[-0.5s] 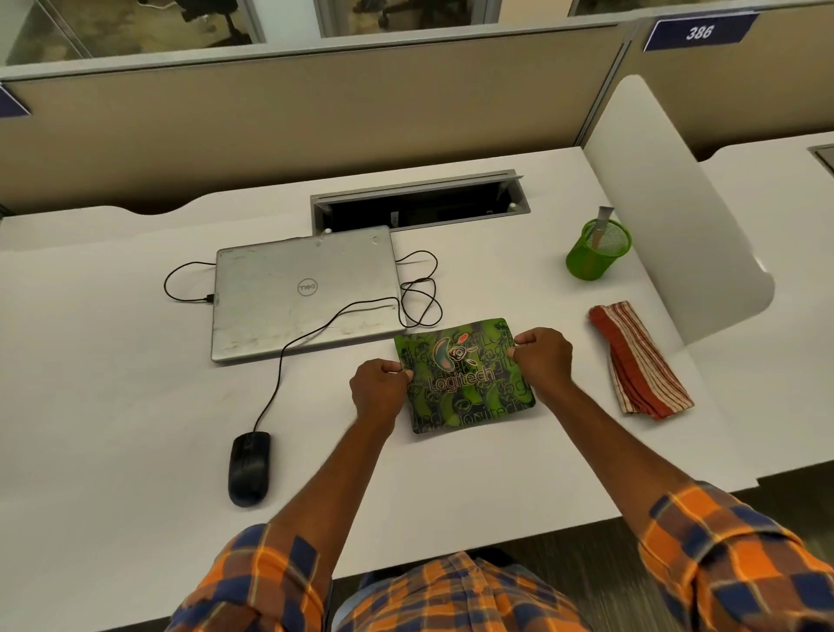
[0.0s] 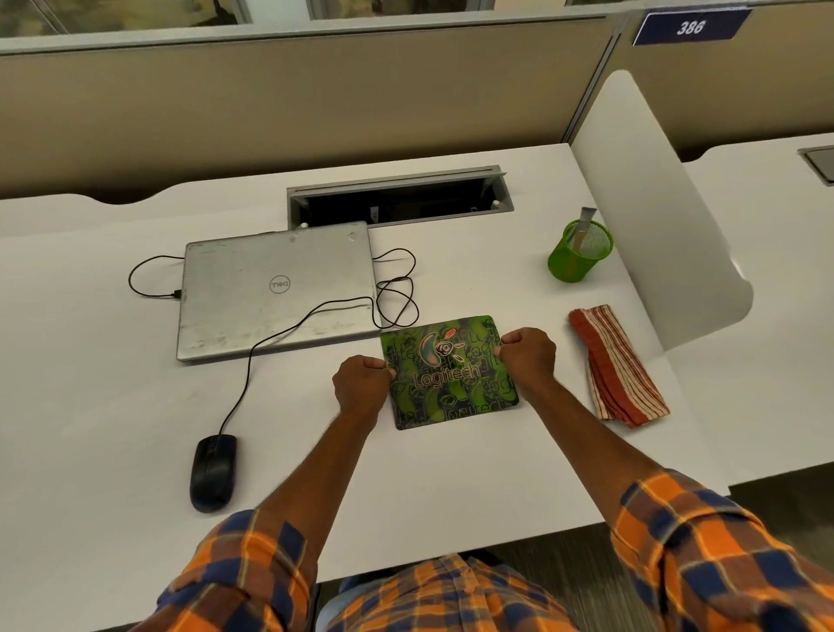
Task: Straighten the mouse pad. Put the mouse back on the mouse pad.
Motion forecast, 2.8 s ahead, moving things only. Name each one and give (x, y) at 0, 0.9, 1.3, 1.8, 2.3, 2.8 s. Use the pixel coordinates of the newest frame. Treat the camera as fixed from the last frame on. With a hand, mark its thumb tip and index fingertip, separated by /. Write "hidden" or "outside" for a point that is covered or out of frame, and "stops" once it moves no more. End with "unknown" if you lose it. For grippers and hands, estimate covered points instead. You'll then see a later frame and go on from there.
black wired mouse: (212, 472) (212, 472) (210, 472) (208, 473) (251, 447) (358, 399)
left hand: (395, 374)/(385, 370) (353, 370)/(347, 367) (224, 419)/(224, 412) (189, 466)/(194, 460) (235, 435)/(243, 437) (335, 396)/(343, 385)
right hand: (496, 351)/(502, 345) (455, 351)/(450, 346) (291, 410)/(301, 402) (227, 460)/(236, 459) (264, 430)/(272, 428) (364, 383)/(371, 378)

